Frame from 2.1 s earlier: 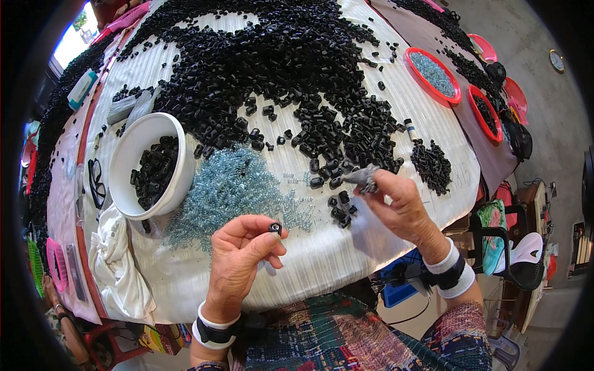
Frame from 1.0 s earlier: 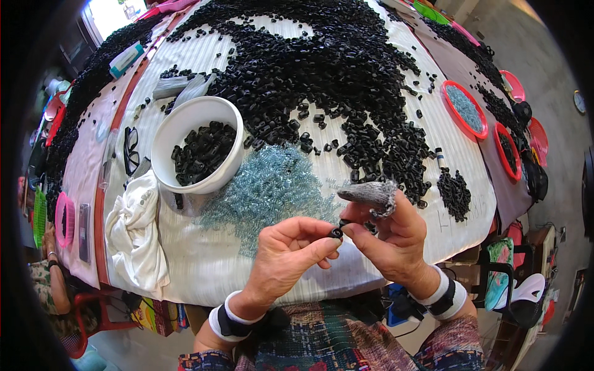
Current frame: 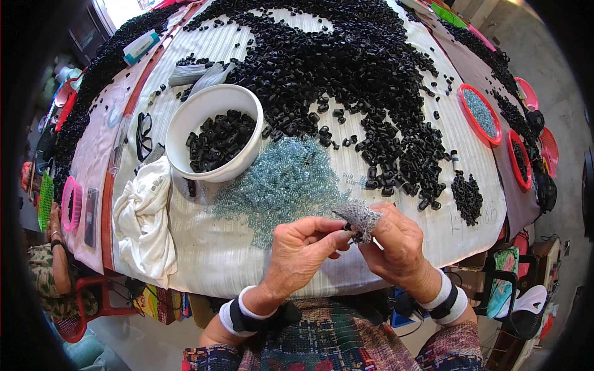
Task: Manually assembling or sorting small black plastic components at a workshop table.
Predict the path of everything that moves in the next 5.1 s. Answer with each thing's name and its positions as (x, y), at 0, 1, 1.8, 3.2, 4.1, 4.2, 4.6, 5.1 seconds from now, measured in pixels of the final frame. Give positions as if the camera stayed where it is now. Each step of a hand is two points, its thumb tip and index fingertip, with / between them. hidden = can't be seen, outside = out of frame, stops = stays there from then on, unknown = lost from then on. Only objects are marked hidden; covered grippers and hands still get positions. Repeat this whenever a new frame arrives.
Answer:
grey cone-shaped glue bag: (359, 218) (352, 211) (360, 211) (392, 197) (354, 226) (377, 193) (407, 186) (375, 190)
left hand: (345, 236)/(345, 225) (338, 224)/(342, 220) (347, 223)/(351, 222) (198, 130)/(207, 128) (345, 232)/(355, 218) (344, 226)/(352, 199) (311, 220)/(318, 208) (353, 217)/(350, 212)
right hand: (362, 235)/(359, 224) (342, 241)/(350, 215) (346, 236)/(364, 222) (391, 209)/(393, 213) (350, 247)/(338, 234) (371, 230)/(361, 203) (405, 212)/(403, 190) (369, 234)/(365, 193)

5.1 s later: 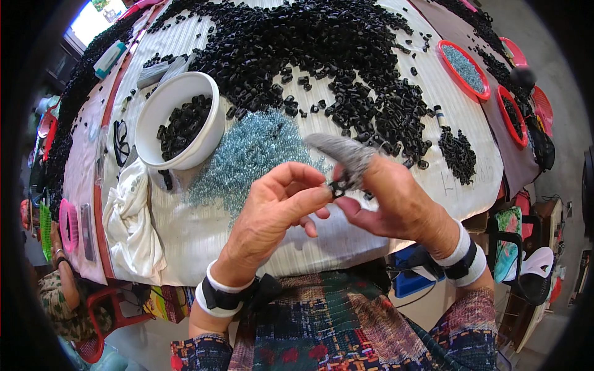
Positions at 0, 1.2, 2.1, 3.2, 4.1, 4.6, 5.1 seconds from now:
grey cone-shaped glue bag: (344, 153) (375, 158) (371, 144) (361, 145) (397, 160) (379, 161) (398, 144)
black plastic cap: (336, 190) (287, 191) (311, 190) (322, 188) (310, 187) (310, 187) (325, 195)
left hand: (323, 185)/(321, 181) (272, 191)/(279, 182) (299, 194)/(303, 183) (319, 196)/(321, 181) (303, 195)/(305, 182) (303, 196)/(305, 184) (317, 202)/(320, 189)
right hand: (345, 203)/(330, 158) (385, 181)/(382, 168) (378, 170)/(373, 152) (334, 186)/(337, 140) (393, 178)/(397, 170) (379, 181)/(381, 171) (379, 176)/(383, 157)

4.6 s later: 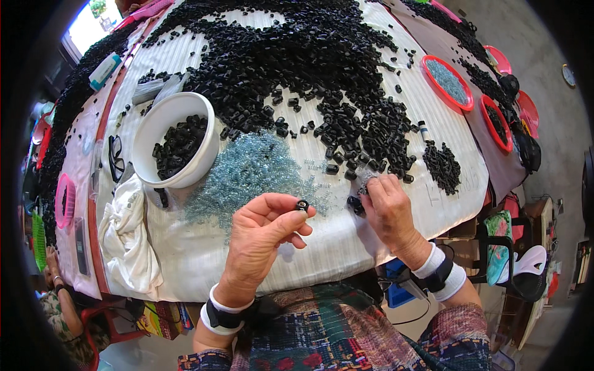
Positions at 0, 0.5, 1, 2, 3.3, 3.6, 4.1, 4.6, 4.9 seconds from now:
grey cone-shaped glue bag: (367, 178) (383, 161) (370, 172) (333, 193) (319, 188) (315, 192) (319, 192) (306, 208) (347, 126)
black plastic cap: (303, 205) (316, 211) (323, 216) (311, 213) (310, 206) (309, 204) (312, 204) (304, 221) (195, 155)
small black plastic insert: hidden hidden (326, 202) (313, 207) hidden hidden hidden hidden hidden
left hand: (296, 213)/(298, 201) (309, 218)/(312, 206) (319, 222)/(321, 209) (311, 219)/(310, 209) (303, 207)/(309, 205) (302, 208)/(308, 204) (304, 208)/(311, 208) (295, 218)/(301, 218) (185, 160)/(198, 159)
right hand: (367, 196)/(368, 187) (366, 192)/(369, 174) (332, 209)/(347, 168) (329, 210)/(322, 190) (302, 226)/(304, 183) (304, 227)/(320, 203) (310, 218)/(326, 203) (304, 236)/(313, 216) (354, 152)/(350, 130)

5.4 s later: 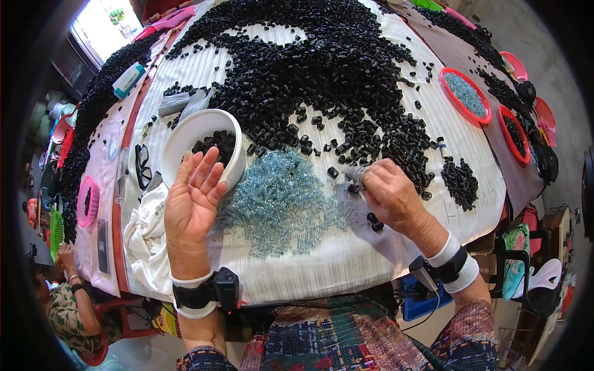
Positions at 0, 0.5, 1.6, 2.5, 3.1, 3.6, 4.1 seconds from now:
grey cone-shaped glue bag: (355, 173) (339, 181) (319, 190) (350, 175) (326, 216) (357, 196) (335, 218)
left hand: (185, 157)/(198, 154) (252, 197)/(259, 193) (302, 221)/(309, 220) (308, 227)/(311, 216) (325, 238)/(320, 224) stops
right hand: (370, 190)/(361, 175) (356, 191)/(349, 185) (333, 223)/(309, 184) (358, 202)/(351, 188) (343, 238)/(335, 222) (354, 227)/(339, 201) (344, 233)/(328, 215)

